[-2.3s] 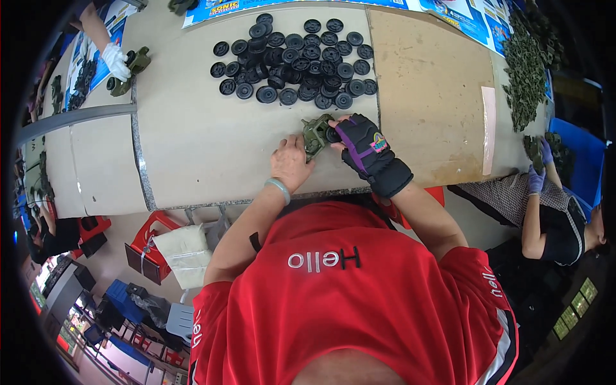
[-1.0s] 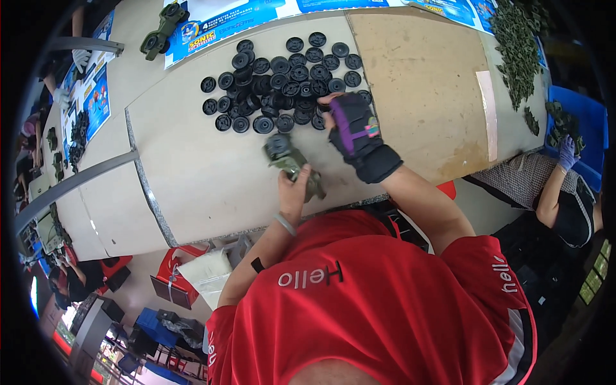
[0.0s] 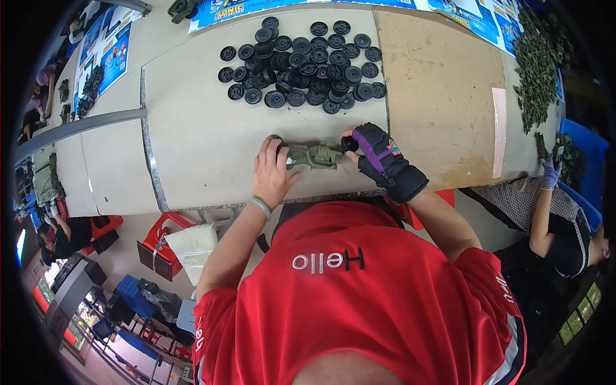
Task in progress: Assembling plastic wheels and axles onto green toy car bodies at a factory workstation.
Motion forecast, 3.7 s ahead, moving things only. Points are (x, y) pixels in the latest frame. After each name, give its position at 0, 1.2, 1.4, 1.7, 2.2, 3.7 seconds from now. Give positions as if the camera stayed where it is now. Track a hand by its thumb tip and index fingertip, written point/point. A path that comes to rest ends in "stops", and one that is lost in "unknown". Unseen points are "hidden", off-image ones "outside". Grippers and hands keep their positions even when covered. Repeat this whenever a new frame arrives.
black plastic wheel: (349, 143) (321, 151) hidden hidden hidden hidden
right hand: (352, 153)/(348, 136) (311, 134)/(307, 119) (304, 137)/(299, 129) (298, 145)/(299, 131) (299, 146)/(298, 136) (343, 142)/(339, 118)

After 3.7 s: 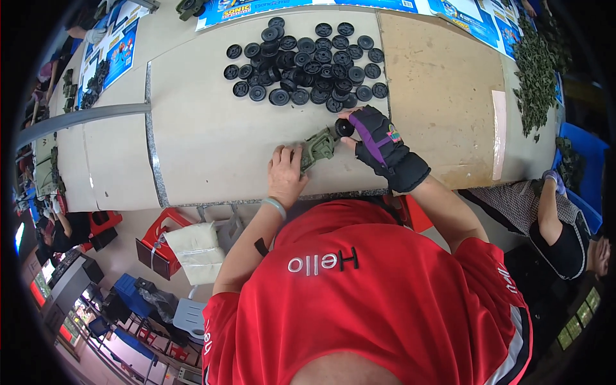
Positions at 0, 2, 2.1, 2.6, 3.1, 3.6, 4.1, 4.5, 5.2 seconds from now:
green toy car body: (317, 147) (303, 153) (303, 151) (323, 148) (323, 152) (324, 151) (320, 151) (318, 149) (182, 65)
black plastic wheel: (344, 127) (294, 137) (287, 140) (301, 134) (302, 142) (303, 141) (306, 139) (307, 140) hidden
black plastic wheel: hidden hidden hidden (364, 105) (345, 156) (349, 150) hidden hidden hidden
left hand: (302, 173)/(300, 142) (315, 170)/(299, 154) (315, 168)/(296, 156) (299, 156)/(301, 116) (308, 161)/(307, 127) (309, 161)/(309, 125) (313, 161)/(311, 126) (315, 161)/(311, 127) (165, 80)/(179, 78)
right hand: (346, 140)/(343, 117) (329, 114)/(326, 101) (341, 107)/(338, 94) (371, 114)/(368, 101) (354, 165)/(342, 146) (352, 161)/(346, 140) (332, 146)/(330, 137) (334, 143)/(330, 132) (385, 166)/(383, 163)

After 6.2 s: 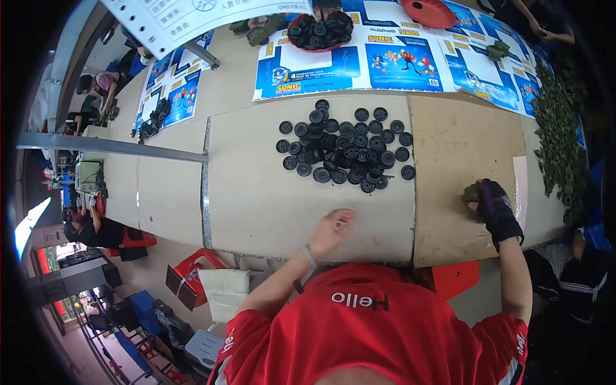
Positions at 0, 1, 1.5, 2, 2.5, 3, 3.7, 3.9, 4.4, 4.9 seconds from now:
green toy car body: (476, 195) (348, 217) (356, 230) (352, 218) (355, 223) (357, 226) (354, 228) (353, 225) (354, 229) (357, 235)
black plastic wheel: (408, 172) (408, 175) (409, 185) (401, 198) (386, 210) (366, 213) hidden hidden hidden hidden
left hand: (349, 226)/(351, 212) (348, 235)/(335, 206) (348, 246)/(347, 216) (354, 238)/(337, 211) (367, 240)/(346, 225) (368, 240)/(347, 226) (371, 242)/(350, 229) (370, 244)/(349, 230) (368, 242)/(347, 225) (366, 239)/(343, 223)
right hand: (473, 207)/(479, 183) (407, 192)/(407, 176) (411, 190)/(408, 179) (405, 209)/(399, 194) (388, 221)/(388, 203) (371, 223)/(365, 204) (347, 198)/(339, 189) (355, 189)/(356, 180) (341, 214)/(337, 205) (337, 194)/(334, 185)

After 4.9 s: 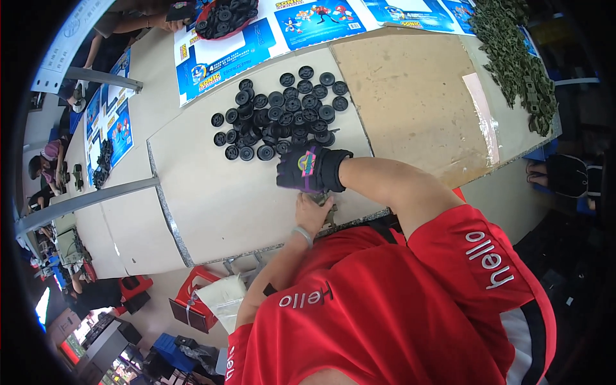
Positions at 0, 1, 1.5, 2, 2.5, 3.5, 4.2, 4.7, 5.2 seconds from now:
green toy car body: (321, 198) (299, 196) (304, 186) (313, 191) (312, 192) (315, 196) (312, 193) (296, 188) (299, 189)
black plastic wheel: hidden hidden (343, 128) (343, 156) (314, 181) hidden hidden hidden hidden
left hand: (333, 199)/(305, 192) (313, 190)/(308, 192) (288, 195)/(254, 181) (311, 206)/(296, 190) (312, 204)/(300, 190) (317, 206)/(303, 191) (309, 203)/(305, 194) (303, 208)/(284, 185) (311, 209)/(292, 192)
right hand: (284, 164)/(278, 156) (316, 134)/(315, 119) (349, 125)/(352, 123) (348, 164)/(342, 151) (324, 186)/(316, 178) (302, 187)/(300, 179) (328, 142)/(313, 128) (318, 185)/(301, 171) (307, 190)/(294, 172)

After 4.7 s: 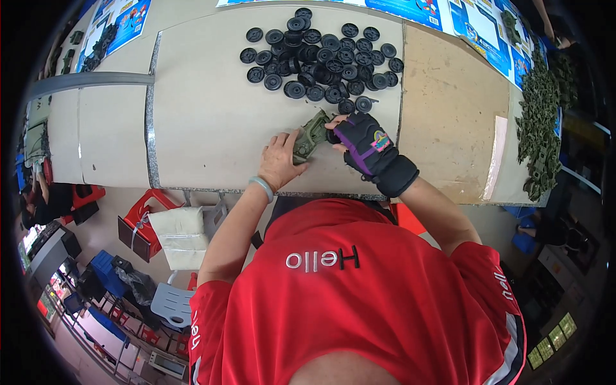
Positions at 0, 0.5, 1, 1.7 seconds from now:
green toy car body: (308, 140) (309, 142) (296, 162) (295, 154)
left hand: (307, 163)/(297, 132) (313, 167)/(300, 141) (308, 169)/(294, 143) (305, 167)/(291, 146)
right hand: (338, 147)/(330, 125) (324, 146)/(320, 123) (296, 120)/(295, 107) (295, 110)/(297, 100)

